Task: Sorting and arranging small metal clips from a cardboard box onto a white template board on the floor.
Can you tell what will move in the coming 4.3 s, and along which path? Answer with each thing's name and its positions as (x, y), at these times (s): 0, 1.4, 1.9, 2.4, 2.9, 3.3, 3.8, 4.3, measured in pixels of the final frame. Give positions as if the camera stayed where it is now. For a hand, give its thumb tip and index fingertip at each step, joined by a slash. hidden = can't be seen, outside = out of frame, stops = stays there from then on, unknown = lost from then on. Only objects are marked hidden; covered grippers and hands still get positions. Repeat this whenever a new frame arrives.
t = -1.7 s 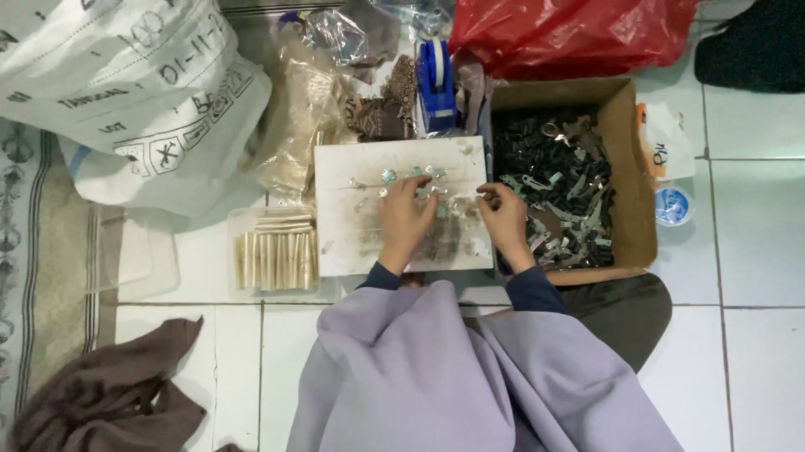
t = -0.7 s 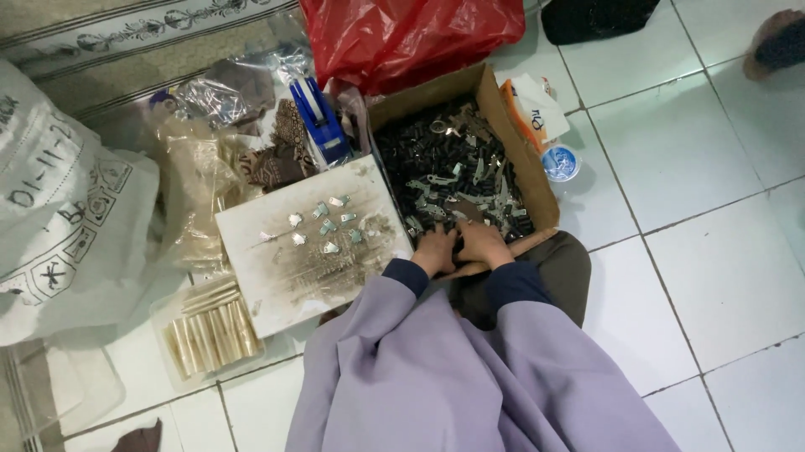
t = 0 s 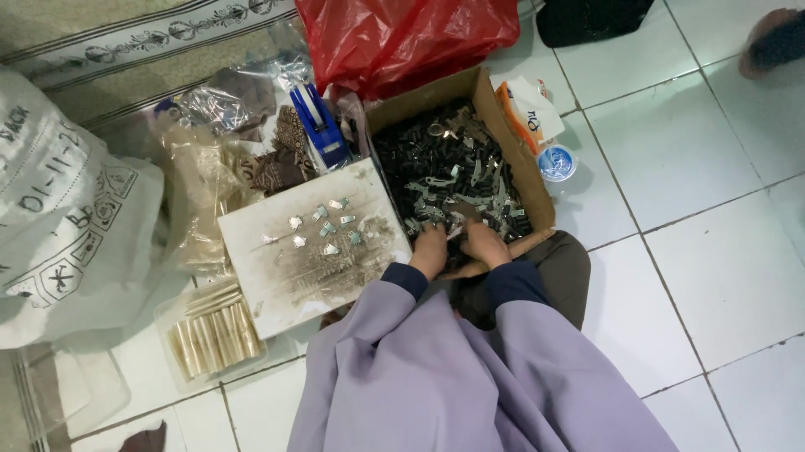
left hand: (440, 243)/(438, 233) (441, 250)/(437, 252) (444, 240)/(439, 200) (440, 249)/(441, 234) (440, 248)/(441, 219) (439, 250)/(438, 231) (441, 227)/(443, 213) (442, 224)/(442, 225)
right hand: (464, 246)/(468, 232) (450, 247)/(455, 240) (469, 216)/(487, 194) (466, 236)/(469, 217) (459, 239)/(455, 216) (467, 232)/(468, 226) (464, 223)/(472, 215) (478, 205)/(494, 194)

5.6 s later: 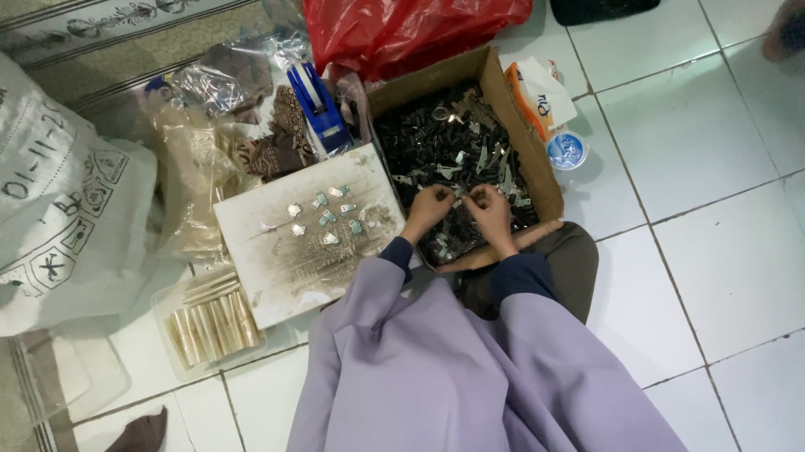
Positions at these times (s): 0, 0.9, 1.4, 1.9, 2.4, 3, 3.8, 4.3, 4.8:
small silver metal clip: (457, 201) (462, 195) (446, 207) (331, 246) (302, 248) stops
left hand: (455, 197)/(453, 193) (460, 197)/(462, 193) (448, 213)/(448, 205) (330, 251)/(332, 244) (299, 254)/(281, 242) (248, 242)/(241, 229) (454, 243)/(453, 225) (438, 240)/(437, 237) (458, 217)/(444, 202)
right hand: (466, 197)/(471, 193) (465, 197)/(468, 188) (452, 209)/(451, 204) (335, 247)/(339, 242) (307, 250)/(310, 241) (348, 201)/(351, 195) (474, 236)/(469, 211) (468, 238)/(473, 216) (472, 203)/(480, 193)

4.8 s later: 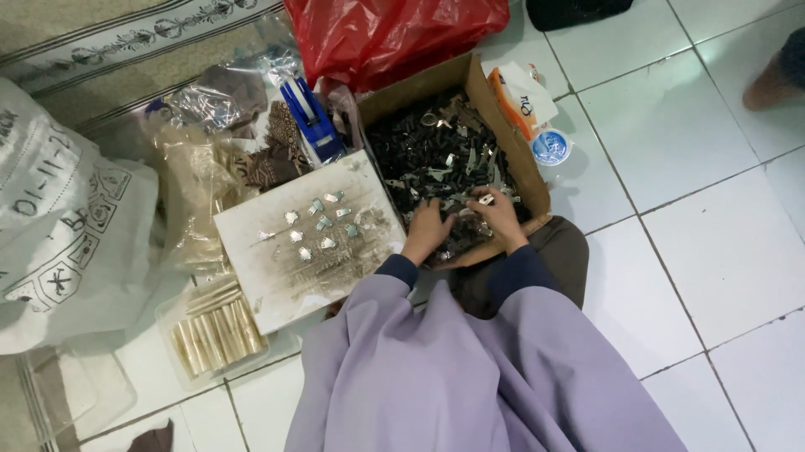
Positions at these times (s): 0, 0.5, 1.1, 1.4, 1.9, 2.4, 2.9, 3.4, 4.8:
small silver metal clip: hidden (455, 202) (452, 205) (452, 205) (453, 203) (451, 203) (452, 204) (454, 200) (422, 204)
left hand: (454, 216)/(439, 203) (460, 217)/(451, 207) (450, 204)/(448, 202) (447, 200)/(445, 202) (456, 203)/(451, 198) (448, 202)/(447, 201) (453, 201)/(450, 201) (452, 204)/(451, 196) (420, 211)/(412, 194)
right hand: (466, 201)/(473, 192) (471, 196)/(477, 186) (458, 207)/(462, 194) (452, 211)/(455, 194) (454, 208)/(455, 199) (451, 211)/(453, 200) (452, 211)/(454, 202) (453, 205)/(455, 193) (424, 209)/(422, 203)

